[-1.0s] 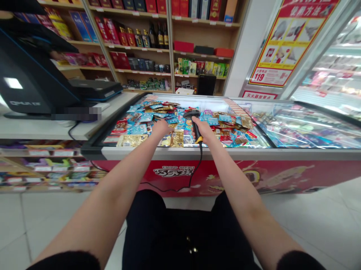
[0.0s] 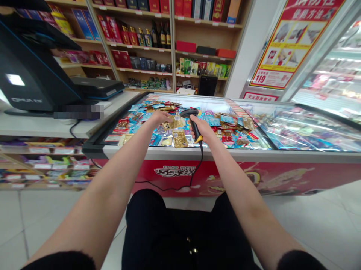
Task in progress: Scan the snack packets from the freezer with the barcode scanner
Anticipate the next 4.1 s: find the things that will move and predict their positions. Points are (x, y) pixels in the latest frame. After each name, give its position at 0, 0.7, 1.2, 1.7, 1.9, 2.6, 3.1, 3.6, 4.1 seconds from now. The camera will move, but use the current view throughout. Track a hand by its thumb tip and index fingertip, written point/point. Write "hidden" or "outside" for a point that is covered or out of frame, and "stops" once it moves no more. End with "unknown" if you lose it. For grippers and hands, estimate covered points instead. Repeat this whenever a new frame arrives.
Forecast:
black and yellow barcode scanner: (192, 121) (197, 121) (203, 122) (230, 118) (235, 119) (211, 124) (200, 124) (199, 124) (203, 122)
gold snack packet: (177, 123) (181, 122) (189, 120) (218, 113) (222, 116) (267, 138) stops
gold snack packet: (180, 140) (180, 140) (180, 140) (180, 140) (180, 140) (180, 140) (176, 136) (183, 126) (186, 121)
left hand: (177, 123)/(172, 120) (181, 122)/(177, 119) (186, 121)/(182, 119) (213, 116)/(212, 112) (216, 121)/(216, 116) (195, 135)/(187, 124) (182, 143)/(174, 134) (181, 134)/(177, 126) (180, 126)/(178, 120)
right hand: (189, 115)/(190, 123) (194, 114)/(195, 124) (200, 115)/(201, 124) (228, 111)/(227, 119) (233, 111)/(232, 119) (209, 117)/(210, 126) (197, 117)/(199, 126) (196, 118)/(198, 126) (200, 118)/(201, 124)

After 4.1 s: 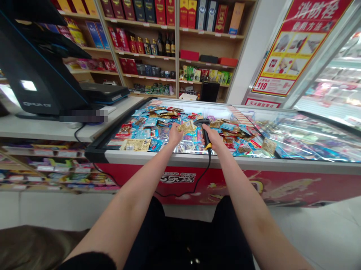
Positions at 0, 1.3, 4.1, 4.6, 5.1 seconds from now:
black and yellow barcode scanner: (204, 129) (204, 128) (210, 119) (197, 117) (190, 124)
bunch of assorted snack packets: (162, 117) (162, 117) (179, 124) (177, 129) (174, 133)
left hand: (181, 132)/(180, 125) (181, 126)/(180, 124) (191, 124)/(185, 118) (180, 137)/(186, 129) (193, 146)/(192, 136)
right hand: (202, 124)/(203, 131) (201, 123)/(202, 130) (206, 117)/(208, 122) (193, 116)/(194, 120) (188, 122)/(188, 126)

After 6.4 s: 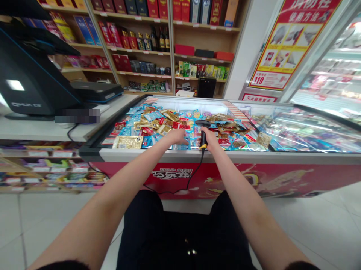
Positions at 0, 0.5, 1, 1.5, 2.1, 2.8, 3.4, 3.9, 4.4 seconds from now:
black and yellow barcode scanner: (203, 131) (203, 130) (201, 128) (200, 127) (206, 128) (244, 123) (210, 130) (190, 132) (190, 131)
blue snack packet: (182, 141) (181, 128) (181, 120) (180, 119) (188, 121) (230, 119) hidden hidden hidden
gold snack packet: (164, 130) (164, 130) (164, 130) (164, 130) (164, 130) (164, 130) (164, 130) (169, 133) (171, 127)
left hand: (187, 145)/(184, 139) (182, 125)/(175, 124) (180, 120)/(176, 116) (178, 119)/(176, 116) (187, 120)/(182, 118) (225, 120)/(225, 115) (192, 123)/(194, 120) (172, 140)/(174, 130) (168, 127)/(167, 127)
right hand: (201, 128)/(201, 131) (199, 128)/(202, 130) (197, 133)/(201, 134) (197, 133)/(200, 134) (201, 131)/(206, 133) (238, 123)/(242, 126) (205, 128)/(208, 132) (186, 130)/(187, 133) (185, 129)/(188, 133)

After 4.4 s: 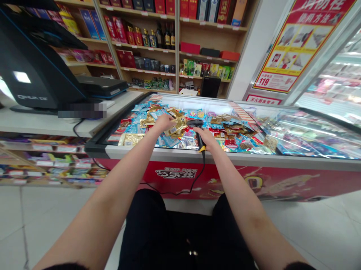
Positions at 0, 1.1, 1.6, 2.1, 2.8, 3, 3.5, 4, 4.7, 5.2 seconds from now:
black and yellow barcode scanner: (197, 130) (197, 129) (198, 130) (215, 127) (241, 126) (231, 127) (204, 130) (198, 130) (202, 129) (202, 129)
gold snack packet: (177, 125) (179, 119) (180, 119) (194, 120) (225, 117) hidden hidden hidden hidden hidden
left hand: (175, 125)/(174, 125) (181, 118)/(178, 118) (179, 119)/(178, 118) (195, 119)/(193, 117) (222, 123)/(223, 119) (211, 123)/(212, 120) (178, 123)/(176, 121) (176, 126)/(175, 116) (190, 130)/(184, 128) (175, 123)/(173, 115)
right hand: (193, 128)/(195, 132) (192, 137)/(197, 135) (193, 136)/(199, 136) (209, 129)/(214, 130) (236, 125)/(240, 128) (225, 125)/(230, 129) (202, 127)/(203, 132) (196, 127)/(197, 131) (200, 126)/(201, 131) (200, 126)/(201, 130)

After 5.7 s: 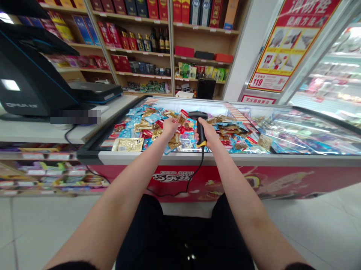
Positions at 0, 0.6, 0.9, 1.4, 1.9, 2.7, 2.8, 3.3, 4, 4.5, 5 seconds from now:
black and yellow barcode scanner: (199, 124) (204, 124) (206, 124) (212, 123) (215, 123) (243, 124) (243, 126) (226, 126) (202, 127) (197, 125) (198, 125)
red and brown snack packet: (181, 118) (185, 119) (186, 118) (190, 116) (192, 117) (221, 118) (225, 118) hidden hidden hidden hidden
red and brown snack packet: (184, 130) (184, 130) (184, 130) (184, 130) (184, 130) (184, 130) (184, 130) (184, 130) (183, 120) (179, 121) (179, 122)
left hand: (179, 126)/(177, 122) (182, 127)/(181, 122) (184, 126)/(183, 123) (189, 125)/(188, 123) (191, 125)/(190, 122) unknown
right hand: (198, 118)/(197, 125) (201, 118)/(202, 127) (204, 119)/(204, 127) (211, 116)/(211, 126) (213, 116)/(213, 126) (242, 119)/(241, 126) (242, 120)/(242, 128) (224, 122)/(224, 128) (199, 121)/(201, 130) (194, 117)/(196, 127) (196, 119)/(197, 128)

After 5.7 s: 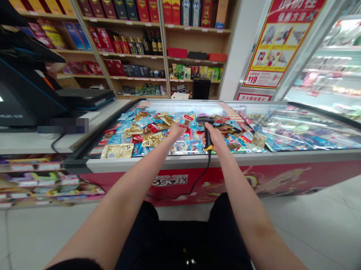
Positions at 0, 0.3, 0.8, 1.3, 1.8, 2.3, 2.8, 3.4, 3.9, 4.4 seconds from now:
black and yellow barcode scanner: (206, 127) (229, 126) (233, 128) (205, 130) (181, 135) (178, 134) (187, 133) (187, 133) (187, 134) (197, 133)
red and brown snack packet: (197, 119) (210, 116) (221, 118) hidden hidden hidden hidden hidden hidden hidden
blue snack packet: hidden hidden (145, 121) (145, 121) (146, 121) (147, 117) (171, 126) (171, 124) (171, 124) (180, 119)
right hand: (204, 121)/(206, 130) (227, 121)/(227, 128) (232, 123)/(232, 130) (203, 125)/(204, 133) (178, 130)/(179, 137) (175, 129)/(177, 136) (183, 128)/(186, 135) (183, 130)/(186, 137) (183, 129)/(187, 138) (193, 128)/(196, 136)

